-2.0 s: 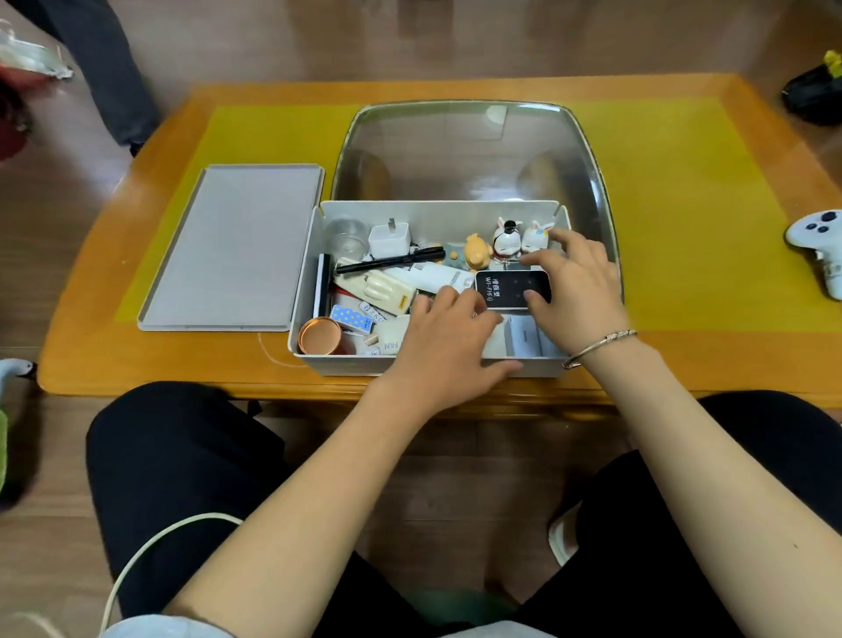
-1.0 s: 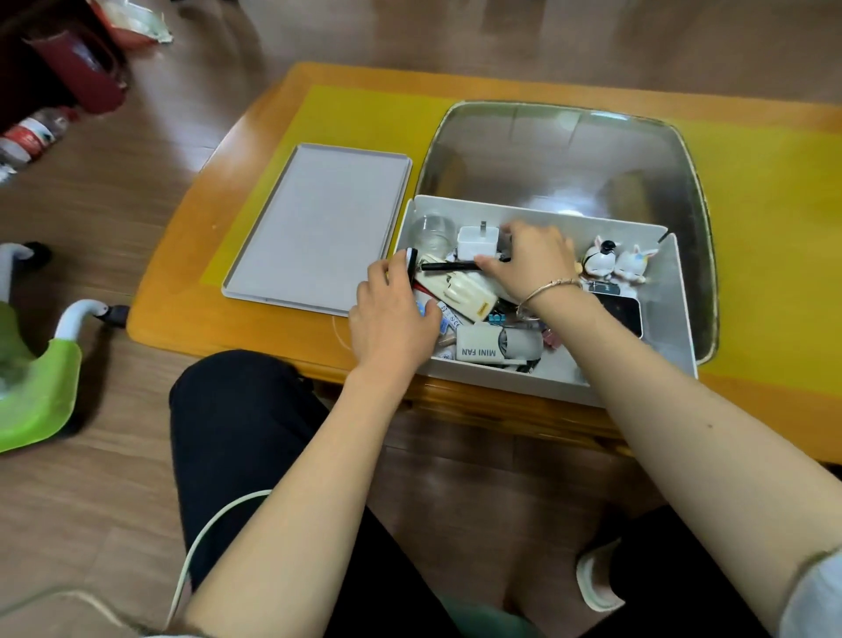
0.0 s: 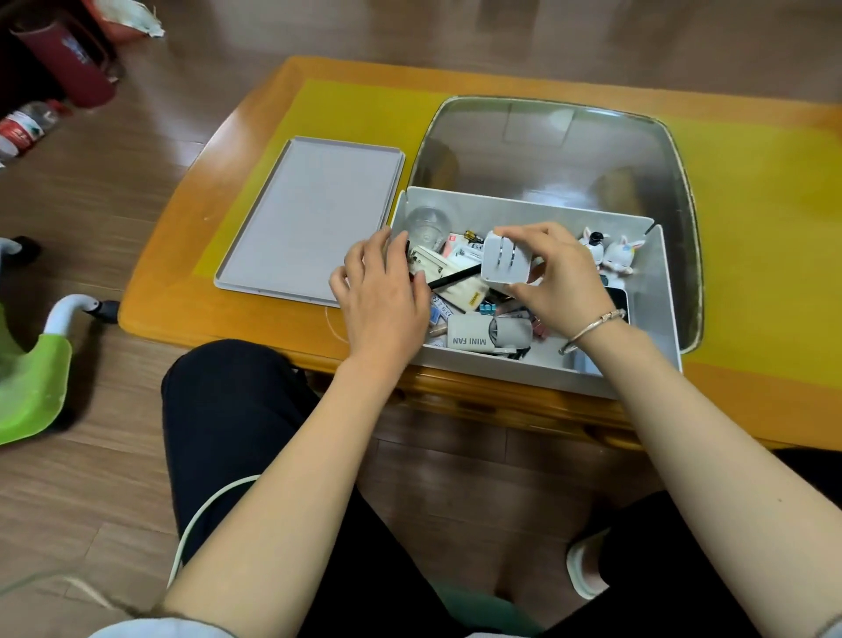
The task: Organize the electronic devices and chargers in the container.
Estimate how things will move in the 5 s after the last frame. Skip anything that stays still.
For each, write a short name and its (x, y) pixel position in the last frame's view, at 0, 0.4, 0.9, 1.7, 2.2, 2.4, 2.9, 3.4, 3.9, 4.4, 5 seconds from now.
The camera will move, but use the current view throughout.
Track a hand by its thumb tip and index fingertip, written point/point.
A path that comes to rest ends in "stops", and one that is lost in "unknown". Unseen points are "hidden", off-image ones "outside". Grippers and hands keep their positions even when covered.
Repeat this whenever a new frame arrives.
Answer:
white charger plug: (505, 259) (514, 284) (517, 280) (529, 291) (539, 290) (538, 299) (542, 301) (543, 296) (631, 298) (647, 348) (641, 363)
left hand: (418, 269)/(398, 233) (510, 308)/(505, 248) (510, 286)/(503, 271) (505, 307)/(528, 259) (548, 305)/(533, 288) (546, 318)/(530, 293) (545, 321)/(536, 283) (521, 302)/(521, 282) (609, 360)/(581, 320) (599, 376)/(585, 341) (602, 375)/(625, 326)
right hand: (507, 286)/(496, 233) (511, 315)/(518, 259) (531, 293)/(525, 258) (522, 308)/(527, 273) (518, 319)/(542, 275) (524, 322)/(533, 278) (526, 325)/(539, 280) (538, 310)/(556, 263) (621, 284)/(624, 269) (618, 335)/(619, 324) (631, 323)/(612, 305)

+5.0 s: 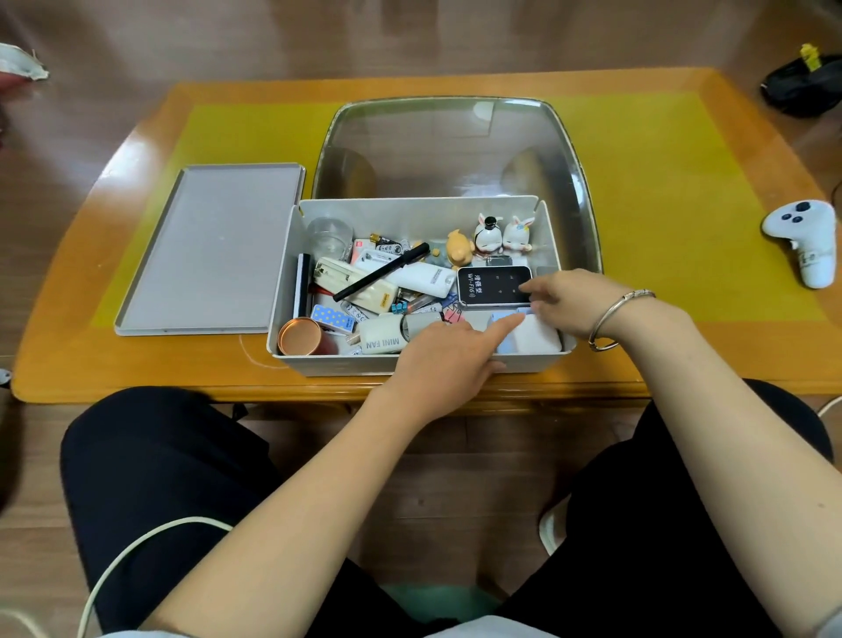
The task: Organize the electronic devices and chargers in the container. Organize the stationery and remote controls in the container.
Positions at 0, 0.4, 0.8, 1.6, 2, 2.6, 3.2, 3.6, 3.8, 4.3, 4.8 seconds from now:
black pen: (382, 271) (382, 271) (382, 271) (382, 271) (382, 271) (366, 280) (354, 300) (359, 313) (397, 341) stops
white remote control: (420, 276) (420, 276) (420, 276) (420, 276) (420, 276) (420, 276) (399, 275) (383, 284) (391, 303) (391, 328) (391, 328)
cream rectangular gadget: (355, 284) (355, 284) (355, 284) (355, 284) (355, 284) (355, 284) (355, 284) (346, 293) (351, 310) stops
black and gold battery: (383, 239) (383, 239) (383, 239) (383, 239) (383, 239) (383, 239) (383, 239) (383, 239) (383, 239) (383, 239) (379, 279)
left hand: (508, 352)/(521, 302) (508, 351)/(523, 306) (508, 354)/(529, 317) (445, 310)/(437, 289) (288, 289)/(278, 249) (283, 282)/(275, 237) stops
right hand: (532, 298)/(516, 283) (537, 299)/(516, 306) (544, 312)/(524, 315) (512, 275)/(509, 257) (424, 298)/(416, 280) (411, 295)/(389, 269) (394, 294)/(410, 266) (381, 316)/(371, 282) (404, 319)/(375, 299) (400, 264)/(391, 246) (392, 279)/(373, 264)

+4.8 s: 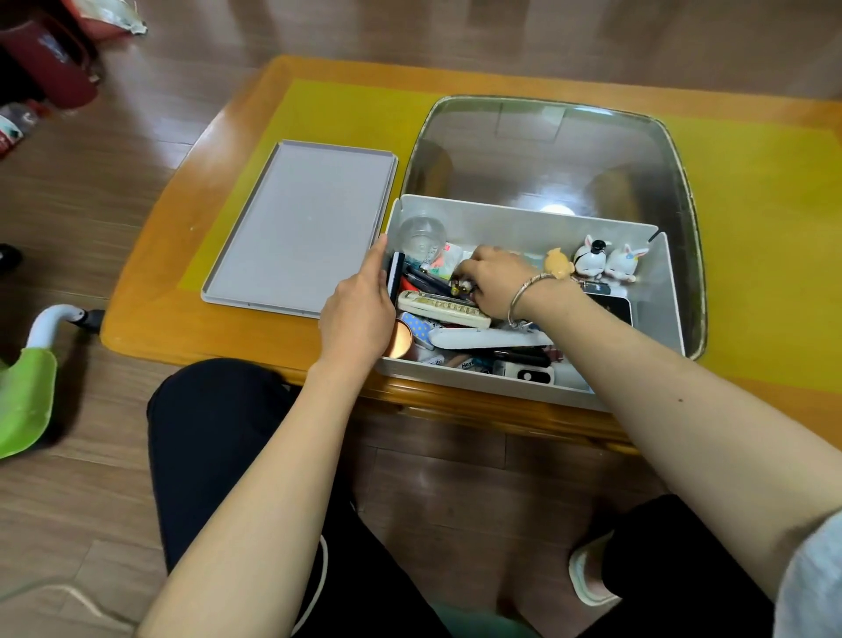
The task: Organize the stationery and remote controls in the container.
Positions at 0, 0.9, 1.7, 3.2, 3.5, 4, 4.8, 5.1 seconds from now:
pink and green eraser: (449, 259) (449, 259) (446, 272) (514, 303) (505, 306) stops
red canister with gold top: (400, 341) (400, 341) (400, 341) (399, 336) (400, 332) (402, 337) (404, 336) (406, 324)
left hand: (380, 272)/(375, 230) (385, 273)/(377, 228) (390, 251)/(387, 209) (426, 351)/(404, 310) (424, 330)/(405, 306) (415, 350)/(413, 303) (411, 345)/(411, 316) (407, 328)/(412, 295)
right hand: (478, 287)/(459, 269) (467, 289)/(467, 301) (439, 289)/(442, 264) (502, 280)/(490, 288) (494, 283)/(480, 290) (492, 283)/(477, 285) (493, 304)/(482, 279) (488, 331)/(485, 284)

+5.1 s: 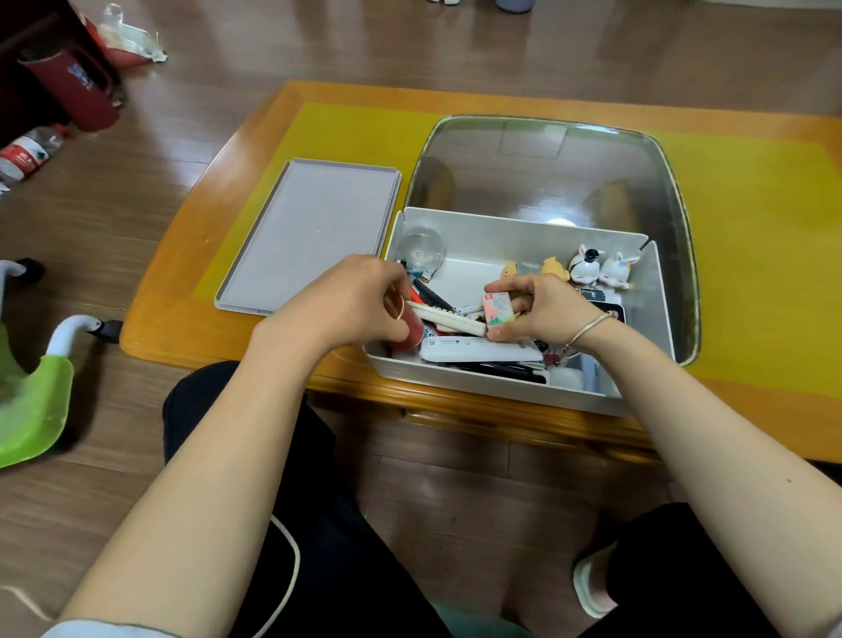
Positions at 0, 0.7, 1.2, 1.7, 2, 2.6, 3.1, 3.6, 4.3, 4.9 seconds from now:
pink and green eraser: (499, 309) (535, 256) (562, 263) (561, 261) (561, 262) (547, 267) (552, 261) (499, 267) (483, 243) (512, 250)
red canister with gold top: (405, 325) (487, 253) (478, 254) (484, 258) (486, 260) (494, 260) (493, 261) (484, 267) stops
clear plastic jar: (421, 250) (421, 250) (421, 250) (421, 250) (421, 250) (421, 250) (421, 250) (433, 254) (436, 257) (439, 259)
left hand: (408, 331)/(412, 299) (474, 279)/(471, 229) (493, 276)/(467, 243) (488, 282)/(482, 240) (487, 270)/(478, 241) (485, 269)/(484, 239) (485, 276)/(484, 231) (424, 261)/(434, 229) (448, 269)/(460, 248) (495, 310)/(458, 308)
right hand: (485, 335)/(483, 291) (503, 269)/(509, 247) (537, 267)/(531, 253) (532, 280)/(536, 255) (540, 276)/(547, 256) (530, 277)/(534, 270) (531, 267)/(537, 259) (485, 266)/(498, 257) (493, 238)/(497, 230) (509, 245)/(517, 234)

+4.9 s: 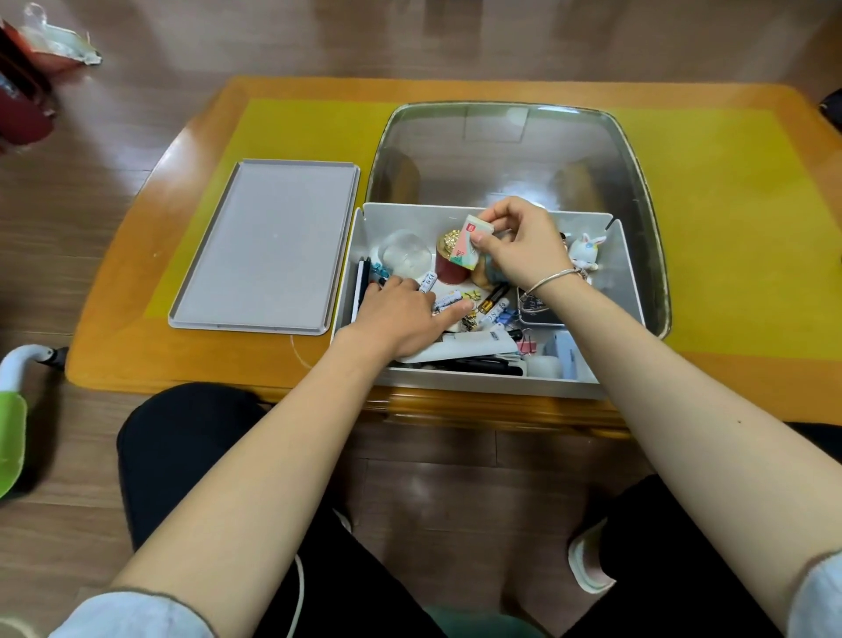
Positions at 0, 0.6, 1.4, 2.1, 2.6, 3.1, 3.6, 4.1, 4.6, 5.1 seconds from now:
pink and green eraser: (471, 242) (477, 244) (455, 227) (415, 275) (415, 275) (436, 281) (424, 259) stops
clear plastic jar: (404, 255) (404, 255) (416, 257) (369, 225) (451, 227) (489, 240) (497, 244) (505, 244) stops
left hand: (466, 303)/(430, 303) (469, 300)/(437, 307) (407, 263)/(389, 233) (363, 241)/(346, 207) (431, 263)/(413, 199) (451, 297)/(426, 270) (443, 278)/(423, 277) (469, 294)/(429, 272) (482, 302)/(430, 281) (480, 297)/(437, 271)
right hand: (474, 234)/(481, 223) (480, 233)/(489, 225) (466, 224)/(474, 213) (419, 230)/(417, 215) (455, 251)/(457, 212) (492, 258)/(500, 229) (496, 261)/(509, 234) (501, 261)/(516, 236) stops

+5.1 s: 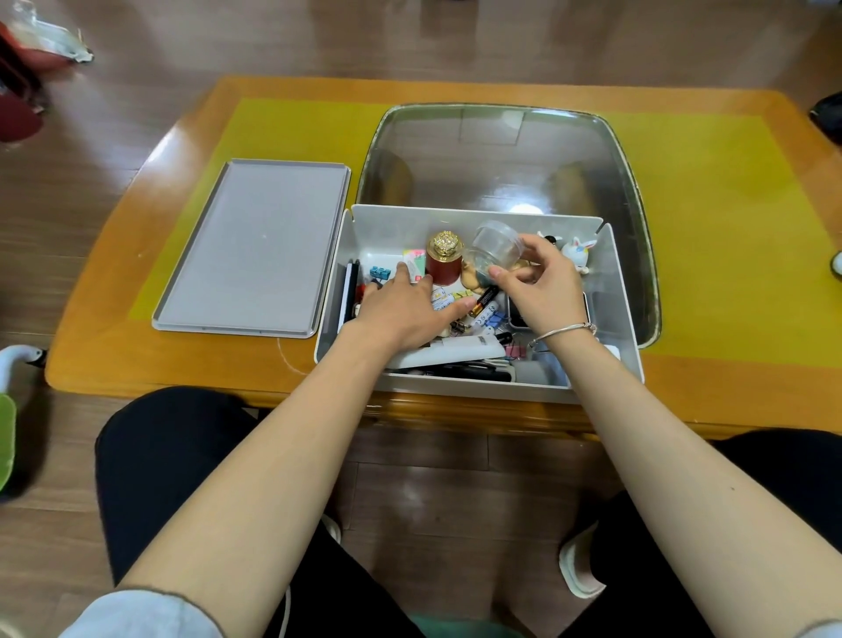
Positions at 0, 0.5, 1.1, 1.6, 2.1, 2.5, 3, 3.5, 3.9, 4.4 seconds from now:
clear plastic jar: (495, 250) (507, 251) (490, 261) (459, 286) (463, 288) (475, 290) (483, 283) (467, 283) (387, 264) (350, 255)
clear jar lid: hidden hidden hidden hidden hidden hidden hidden (500, 265) (545, 282) hidden
left hand: (470, 301)/(427, 274) (467, 299)/(430, 279) (480, 279)/(456, 250) (469, 320)/(458, 251) (459, 289)/(450, 256) (476, 311)/(474, 255) (484, 303)/(482, 246) (457, 274)/(454, 262) (412, 287)/(371, 238) (382, 276)/(328, 225)
right hand: (489, 269)/(507, 242) (502, 272)/(519, 241) (486, 292)/(509, 256) (475, 245)/(463, 260) (472, 250)/(472, 286) (482, 225)/(455, 305) (485, 228)/(456, 291) (490, 271)/(484, 246) (528, 310)/(550, 272) (437, 364)/(449, 340)

